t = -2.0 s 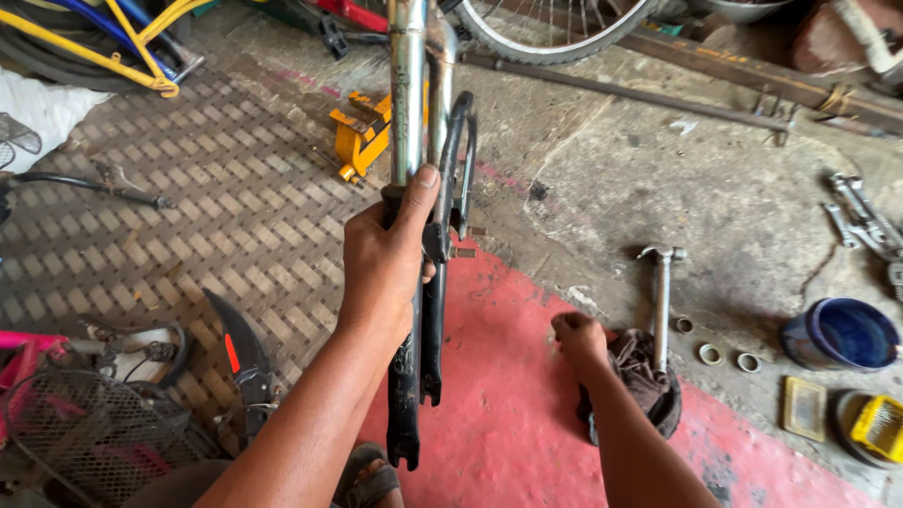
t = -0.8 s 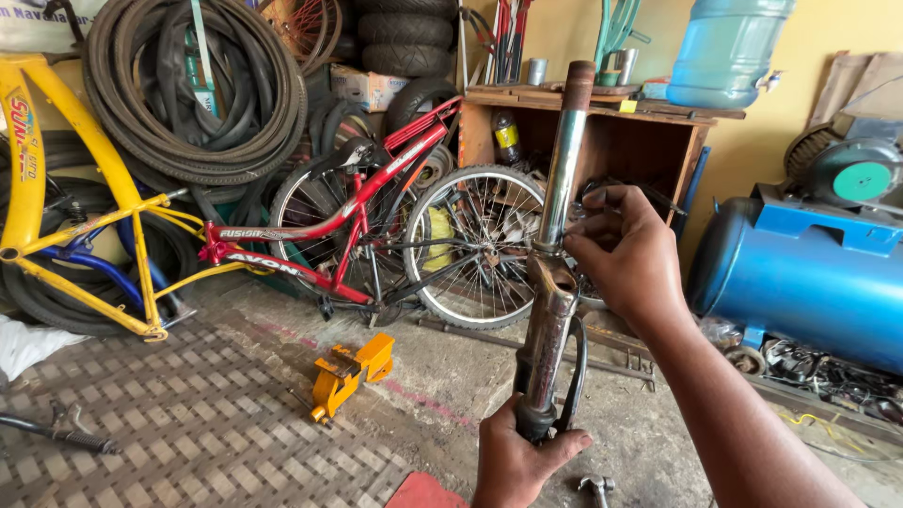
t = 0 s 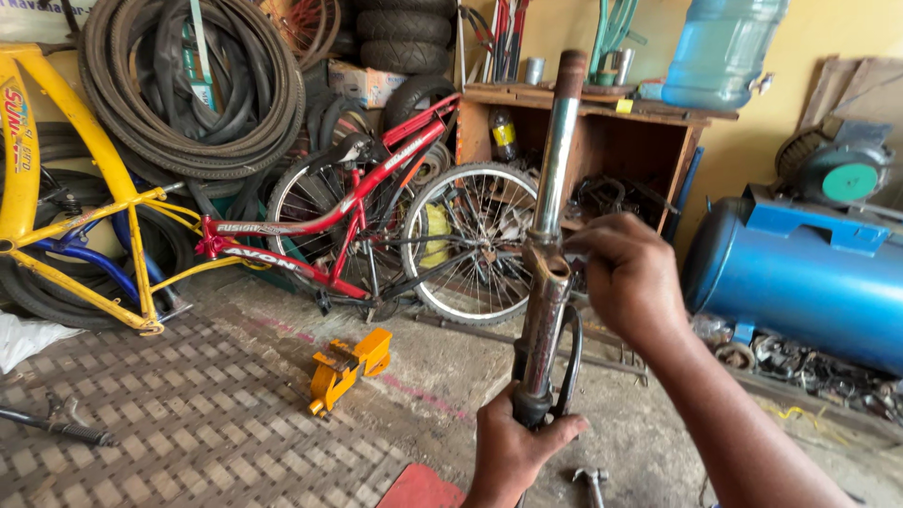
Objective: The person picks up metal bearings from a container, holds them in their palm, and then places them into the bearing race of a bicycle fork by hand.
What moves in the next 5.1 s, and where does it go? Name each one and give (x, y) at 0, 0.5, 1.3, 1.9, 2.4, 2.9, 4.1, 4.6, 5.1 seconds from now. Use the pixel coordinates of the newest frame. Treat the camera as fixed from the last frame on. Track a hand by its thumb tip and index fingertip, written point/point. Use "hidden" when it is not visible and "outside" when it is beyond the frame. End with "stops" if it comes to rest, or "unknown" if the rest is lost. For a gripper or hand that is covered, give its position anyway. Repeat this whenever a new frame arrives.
bicycle suspension fork: (542, 322) (545, 354) (545, 398) (557, 390) (545, 406) (520, 393) (456, 394) (462, 386) (487, 351)
dark cloth rag: outside outside outside outside (617, 476) (594, 417) (557, 492) stops
left hand: (583, 424)/(549, 415) (577, 403)/(560, 402) (569, 392)/(557, 411) (580, 376)/(572, 395) (567, 364)/(555, 396) (539, 371)/(537, 392) (473, 377)/(470, 399) (482, 379)/(476, 404) (514, 397)/(508, 411)
right hand: (593, 248)/(568, 242) (623, 291)/(641, 286) outside outside (639, 414)/(638, 407) (622, 367)/(617, 335) outside outside (587, 331)/(583, 325)

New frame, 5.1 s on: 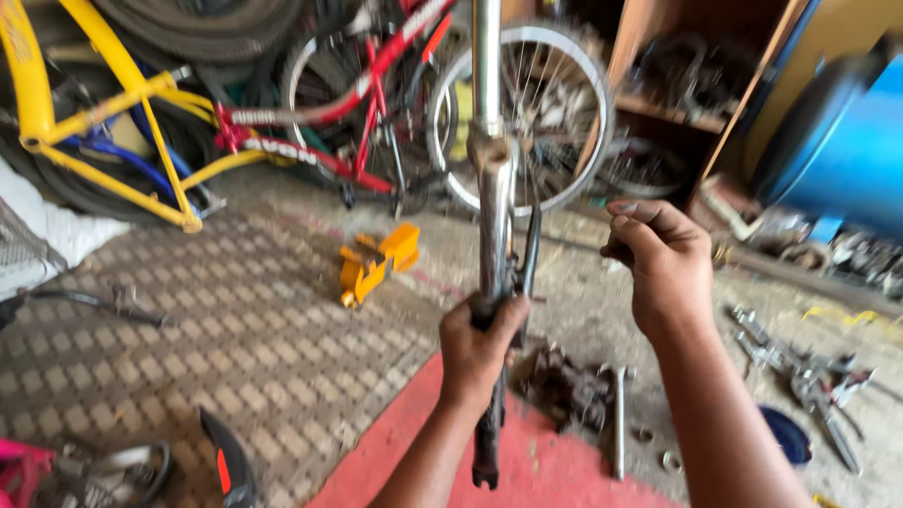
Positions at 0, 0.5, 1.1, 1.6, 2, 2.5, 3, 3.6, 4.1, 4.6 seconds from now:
bicycle suspension fork: (494, 247) (551, 256) (564, 255) (538, 264) (545, 293) (589, 312) (591, 310) (626, 342) (620, 352) (655, 437)
small yellow plastic container: outside outside outside outside outside outside outside outside outside (892, 421)
small steel ball bearings: hidden hidden hidden hidden hidden hidden outside outside outside (895, 417)
left hand: (522, 300)/(516, 315) (582, 334)/(559, 346) (598, 336)/(563, 347) (585, 327)/(565, 327) (569, 335)/(554, 339) (592, 367)/(579, 370) (602, 369)/(594, 371) (644, 398)/(630, 391) (618, 411)/(610, 420) (652, 497)/(626, 505)
right hand: (622, 224)/(618, 217) (600, 175)/(605, 161) (610, 154)/(637, 128) (629, 186)/(627, 169) (658, 331)/(650, 319) (825, 499)/(833, 495) outside outside outside outside

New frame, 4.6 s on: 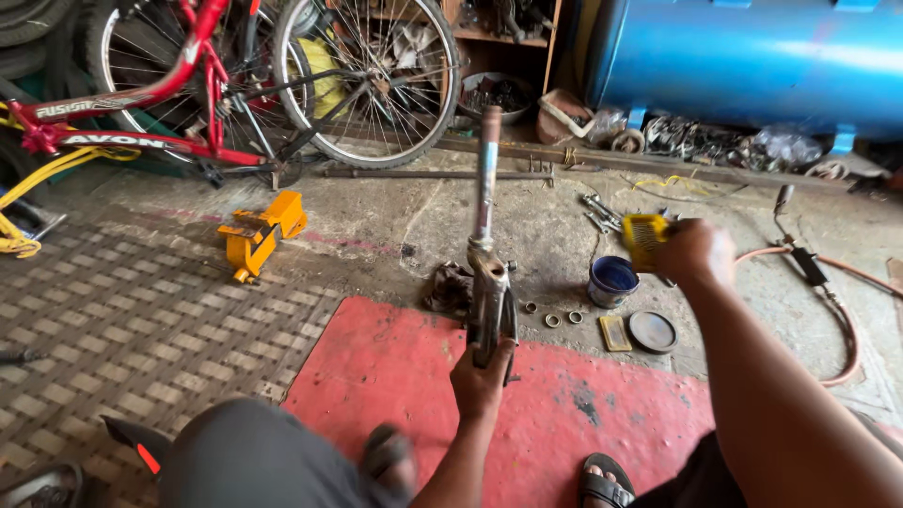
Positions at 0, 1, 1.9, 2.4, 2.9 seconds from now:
bicycle suspension fork: (488, 289) (463, 366) (446, 343) stops
small yellow plastic container: (645, 241) (549, 261) (469, 223) (458, 210) (451, 202)
small steel ball bearings: (643, 237) (553, 264) (473, 236) (461, 225) (449, 224)
left hand: (508, 342)/(496, 358) (473, 389)/(473, 420) (444, 216)/(466, 209) (424, 220)/(451, 200) (419, 218)/(446, 196)
right hand: (663, 247)/(667, 232) (565, 259)/(565, 253) (485, 217)/(491, 210) (471, 207)/(468, 169) (465, 203)/(456, 159)

